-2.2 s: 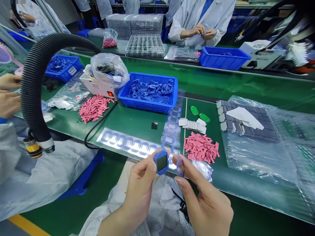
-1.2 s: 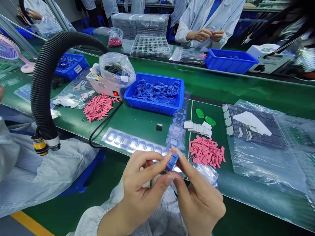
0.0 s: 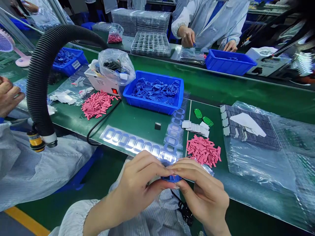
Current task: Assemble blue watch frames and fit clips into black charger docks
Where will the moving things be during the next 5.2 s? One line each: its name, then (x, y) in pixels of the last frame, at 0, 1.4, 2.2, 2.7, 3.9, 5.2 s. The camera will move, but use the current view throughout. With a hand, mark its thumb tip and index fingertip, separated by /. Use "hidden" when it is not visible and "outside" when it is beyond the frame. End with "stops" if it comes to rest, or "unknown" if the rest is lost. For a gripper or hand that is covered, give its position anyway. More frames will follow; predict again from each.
blue watch frame: (171, 178) (175, 177) (175, 165) (177, 185) (182, 189) (163, 153)
green circuit board: (198, 113) (198, 113) (198, 113) (198, 113) (198, 113) (177, 138)
left hand: (177, 187)/(173, 177) (174, 185)/(173, 177) (170, 169)/(172, 168) (172, 187)/(178, 178) (177, 177)/(189, 170) (156, 148)/(166, 145)
right hand: (175, 179)/(172, 175) (179, 180)/(179, 178) (172, 172)/(177, 159) (183, 184)/(179, 179) (185, 176)/(175, 173) (189, 151)/(181, 144)

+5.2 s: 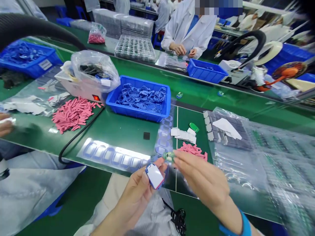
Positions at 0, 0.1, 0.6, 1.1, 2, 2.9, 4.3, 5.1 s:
blue watch frame: (155, 176) (151, 188) hidden hidden (145, 214) (148, 218) (200, 217) hidden
green circuit board: (169, 157) (165, 169) (167, 182) (162, 203) (156, 207) (156, 214) (192, 214) hidden
left hand: (147, 171)/(157, 163) (151, 177)/(161, 170) (150, 196)/(161, 181) (160, 210)/(159, 182) (161, 206)/(155, 187) (163, 210)/(162, 194) (174, 217)/(174, 191) unknown
right hand: (182, 169)/(174, 163) (177, 187)/(169, 179) (176, 187)/(172, 170) (175, 207)/(167, 184) (179, 208)/(166, 193) (169, 205)/(165, 194) (184, 210)/(182, 191) (186, 208)/(182, 181)

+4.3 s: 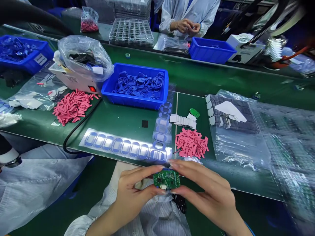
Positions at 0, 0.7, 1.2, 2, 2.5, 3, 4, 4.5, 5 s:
blue watch frame: (166, 178) hidden (181, 82) (209, 67) stops
green circuit board: (166, 180) hidden (181, 80) (209, 66) stops
dark square LCD glass: (145, 123) (145, 123) (145, 123) (145, 123) (145, 123) (143, 126) (165, 198) (172, 199) (155, 171)
right hand: (176, 186)/(172, 168) (175, 183)/(172, 159) (182, 88)/(183, 87) (186, 110)/(183, 107) (157, 127)/(157, 120) (142, 127)/(142, 125) (177, 189)/(174, 194) (183, 186)/(180, 193) (195, 182)/(194, 185)

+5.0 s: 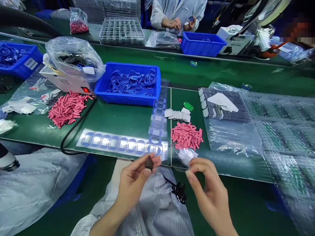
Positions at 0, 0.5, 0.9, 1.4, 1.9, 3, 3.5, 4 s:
dark square LCD glass: (149, 163) (149, 164) (166, 185) (165, 188) (171, 188) (173, 185) (176, 187) (162, 174)
left hand: (152, 167)/(154, 154) (149, 165)/(155, 154) (164, 186)/(166, 168) (162, 191)/(177, 182) (175, 201)/(180, 179) (177, 196)/(179, 175) (175, 190)/(175, 172) (165, 181)/(167, 163)
right hand: (188, 171)/(187, 174) (181, 163)/(175, 157) (163, 180)/(158, 172) (177, 191)/(180, 188) (179, 180)/(176, 184) (178, 184)/(173, 171) (183, 186)/(180, 190) (184, 158)/(182, 154)

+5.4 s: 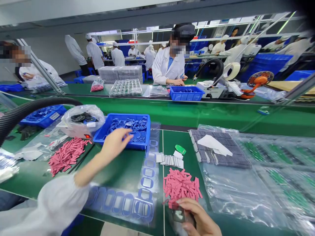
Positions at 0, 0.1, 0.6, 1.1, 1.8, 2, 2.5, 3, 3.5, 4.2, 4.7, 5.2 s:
dark square LCD glass: (177, 216) (179, 214) (182, 210) (170, 216) outside outside outside (126, 232) (127, 231) (130, 230) (127, 220) outside
blue watch frame: hidden hidden (133, 138) (158, 233) outside outside outside (126, 232) (127, 231) (130, 230) (127, 220) outside
white backlight plate: hidden hidden hidden hidden hidden hidden (147, 167) (147, 167) (159, 159) (152, 160) (138, 185) (132, 213)
left hand: (135, 139)/(134, 135) (134, 129)/(132, 127) (135, 141)/(132, 144) outside/(159, 221) outside outside outside/(146, 219) outside/(131, 217) (118, 222)/(134, 216) (122, 220)/(137, 216) (119, 211)/(137, 205) (118, 224)/(141, 228)

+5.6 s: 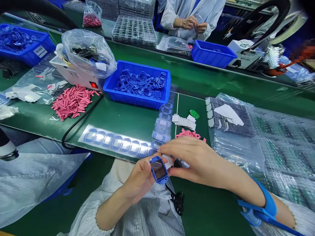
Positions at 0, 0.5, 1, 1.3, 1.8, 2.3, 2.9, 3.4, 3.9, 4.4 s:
dark square LCD glass: (159, 169) (163, 185) (160, 182) (161, 180) (166, 179) (157, 186) (65, 213) outside (42, 175) outside
blue watch frame: (159, 169) (163, 185) (160, 183) (162, 181) (166, 179) (157, 187) (64, 214) outside (42, 175) outside
white backlight plate: (168, 161) (172, 170) (172, 168) (172, 164) (177, 171) (173, 179) (106, 194) (19, 171) (56, 165) (18, 178)
left hand: (150, 160)/(166, 164) (153, 173)/(172, 177) (150, 171)/(170, 176) (151, 168)/(169, 173) (158, 168)/(172, 172) (148, 172)/(166, 181) (42, 209)/(82, 203) outside (38, 172)/(44, 168) outside
right hand: (167, 170)/(158, 154) (168, 183)/(160, 165) (173, 173)/(167, 161) (176, 177)/(173, 174) (203, 175)/(204, 176) (190, 184)/(186, 178) (122, 193)/(114, 177) (26, 166)/(11, 176) (58, 165)/(54, 165) (25, 175)/(14, 178)

